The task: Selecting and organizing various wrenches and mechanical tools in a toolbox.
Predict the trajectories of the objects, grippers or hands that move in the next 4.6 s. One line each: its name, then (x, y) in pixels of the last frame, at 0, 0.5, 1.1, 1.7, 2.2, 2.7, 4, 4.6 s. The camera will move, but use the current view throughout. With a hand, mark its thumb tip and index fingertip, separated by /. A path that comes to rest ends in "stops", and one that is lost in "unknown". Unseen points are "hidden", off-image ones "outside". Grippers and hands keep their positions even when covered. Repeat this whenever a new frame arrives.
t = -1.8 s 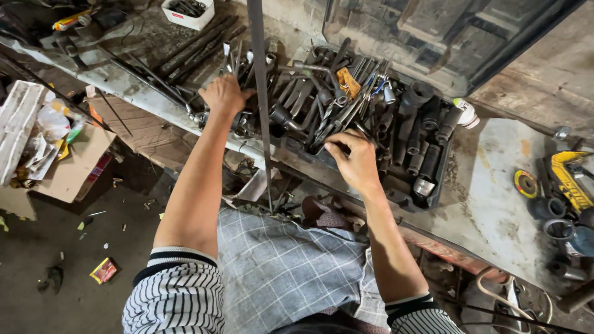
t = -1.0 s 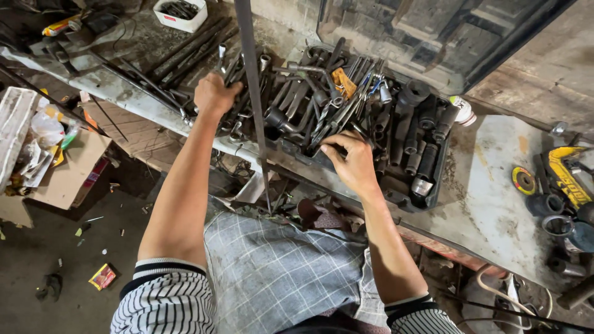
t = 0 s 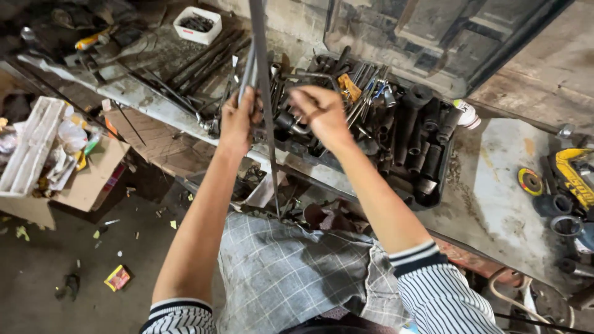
bunch of L-shaped socket wrenches: (248, 74) (306, 67) (346, 82) (358, 106) (365, 102) (360, 107) stops
left hand: (247, 89)/(257, 93) (282, 106)/(281, 102) (267, 105)/(278, 111) (239, 123)/(240, 113) (236, 119)/(236, 105) (242, 118)/(241, 109) (339, 108)/(329, 114) (331, 121)/(322, 115)
right hand: (295, 96)/(289, 92) (290, 79)/(289, 86) (347, 70)/(358, 70) (354, 92)/(368, 100) (370, 79)/(374, 86) (366, 98)/(374, 103) (375, 102)/(371, 99) (369, 101)/(379, 97)

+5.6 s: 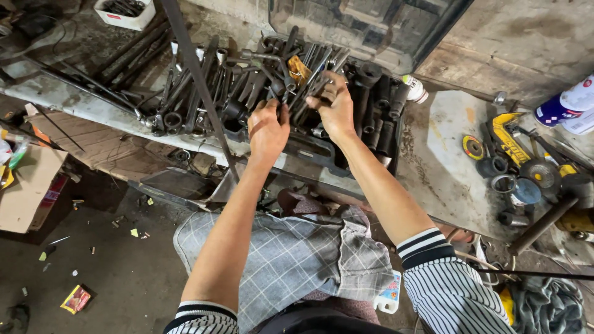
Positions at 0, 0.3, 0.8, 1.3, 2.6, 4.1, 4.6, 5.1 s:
bunch of L-shaped socket wrenches: (317, 85) (310, 84) (281, 87) stops
long flat dark metal bar: hidden hidden hidden hidden (211, 43) (338, 118) (326, 107) (326, 107)
left hand: (285, 105)/(278, 109) (286, 109)/(280, 109) (230, 155)/(229, 146) (188, 96)/(176, 94) (193, 96)/(198, 95) (159, 103)/(153, 101) (157, 101)/(153, 107) (153, 90)/(166, 104)
right hand: (308, 102)/(322, 73) (305, 102)/(311, 82) (280, 118)/(287, 121) (272, 117)/(278, 118) (201, 72)/(200, 81) (338, 112)/(350, 112) (257, 117)/(256, 107) (242, 99)/(241, 97)

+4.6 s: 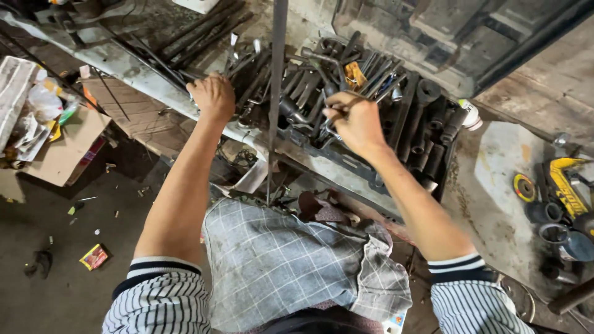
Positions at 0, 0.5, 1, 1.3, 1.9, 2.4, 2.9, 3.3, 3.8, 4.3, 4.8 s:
long silver offset ring wrench: hidden (230, 36) (302, 45) (298, 47) (325, 62) (399, 80) (427, 126) (424, 132) stops
slim silver ring wrench: hidden (249, 36) (323, 59) (333, 58) (319, 77) (400, 86) (433, 126) (435, 125) (442, 135) (440, 135) (436, 135)
left hand: (223, 78)/(217, 83) (230, 67)/(237, 83) (282, 79)/(284, 97) (282, 79)/(286, 96) (303, 89)/(291, 102) (270, 87)/(277, 88) (255, 94)/(255, 94) (256, 93)/(258, 86) (259, 93)/(261, 86) (260, 91)/(263, 85) (256, 96)/(255, 86)
right hand: (327, 112)/(327, 102) (315, 91)/(314, 90) (309, 67)/(304, 71) (319, 65)/(316, 65) (317, 69)/(314, 72) (403, 57)/(402, 65) (426, 114)/(424, 117) (430, 120)/(434, 118) (441, 129)/(441, 132) (427, 119)/(431, 129) (407, 106)/(424, 102)

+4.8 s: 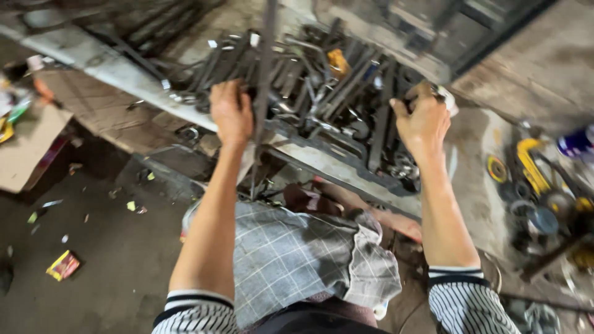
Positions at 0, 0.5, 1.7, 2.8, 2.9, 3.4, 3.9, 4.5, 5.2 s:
medium offset ring wrench: hidden hidden hidden (261, 56) (285, 61) (323, 67) (438, 97) (412, 123) (405, 125)
large silver ring wrench: hidden hidden hidden (266, 43) (280, 47) (262, 41) (216, 171) (317, 156) (323, 163)
small silver ring wrench: hidden hidden hidden (252, 53) (258, 59) (235, 121) (209, 191) (297, 177) (303, 182)
left hand: (241, 94)/(240, 84) (211, 73)/(205, 61) (198, 50)/(193, 59) (253, 74)/(257, 82) (263, 77)/(265, 87) (255, 74)/(260, 83) (226, 188)/(246, 200) (310, 179)/(320, 169) (317, 186)/(325, 173)
right hand: (394, 102)/(410, 98) (291, 97)/(297, 96) (292, 101)/(299, 99) (295, 82)/(296, 79) (292, 69)/(288, 73) (324, 62)/(317, 59) (434, 96)/(427, 94) (401, 122)/(406, 126) (347, 151)/(348, 146)

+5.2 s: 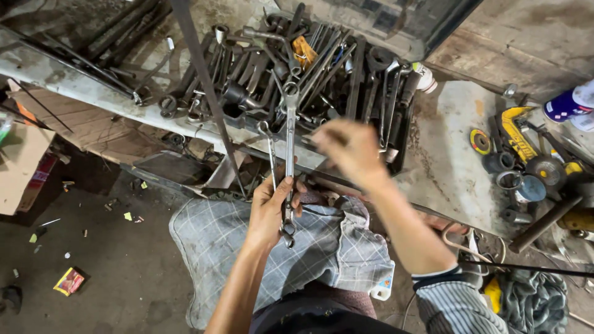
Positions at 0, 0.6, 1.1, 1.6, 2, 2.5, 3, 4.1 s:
large silver ring wrench: (290, 153) (410, 94) (406, 114) (400, 114) stops
small silver ring wrench: (274, 174) (271, 183) (277, 183) (282, 183) (294, 174) (393, 95) hidden hidden
left hand: (287, 177)/(296, 163) (284, 184)/(297, 172) (279, 180)/(296, 174) (282, 177)/(295, 159) (297, 176)/(307, 153) (220, 169)/(230, 159) (159, 70)/(150, 57) (196, 85)/(176, 74)
right hand: (315, 138)/(317, 133) (406, 93)/(402, 109) (404, 92)/(414, 99) (403, 104)/(408, 99) (305, 201)/(303, 192) (388, 90)/(393, 93) (303, 108)/(310, 104) (296, 107)/(302, 108)

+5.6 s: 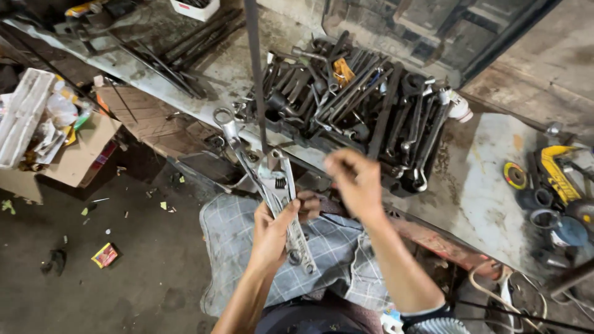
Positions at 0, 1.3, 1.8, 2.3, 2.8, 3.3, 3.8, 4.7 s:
silver socket wrench: (291, 190) (416, 134) (421, 122) (389, 121) (389, 121) hidden hidden hidden
silver adjustable wrench: (286, 209) (260, 209) (271, 209) (260, 201) (268, 202) (387, 141) (407, 124) (359, 104)
bunch of large ring wrenches: (258, 184) (227, 184) (243, 178) (231, 175) (236, 175) (233, 176) (240, 178) (231, 180)
left hand: (298, 201)/(307, 195) (263, 200)/(268, 187) (270, 192)/(282, 180) (264, 199)/(269, 172) (268, 200)/(271, 174) (261, 197)/(265, 176) (262, 194)/(270, 175) (251, 194)/(259, 176)
right hand: (328, 162)/(328, 161) (415, 168)/(413, 166) (404, 136)/(413, 134) (324, 183)/(326, 182) (284, 230)/(289, 225) (387, 167)/(390, 165) (402, 132)/(404, 136) (358, 109)/(358, 110)

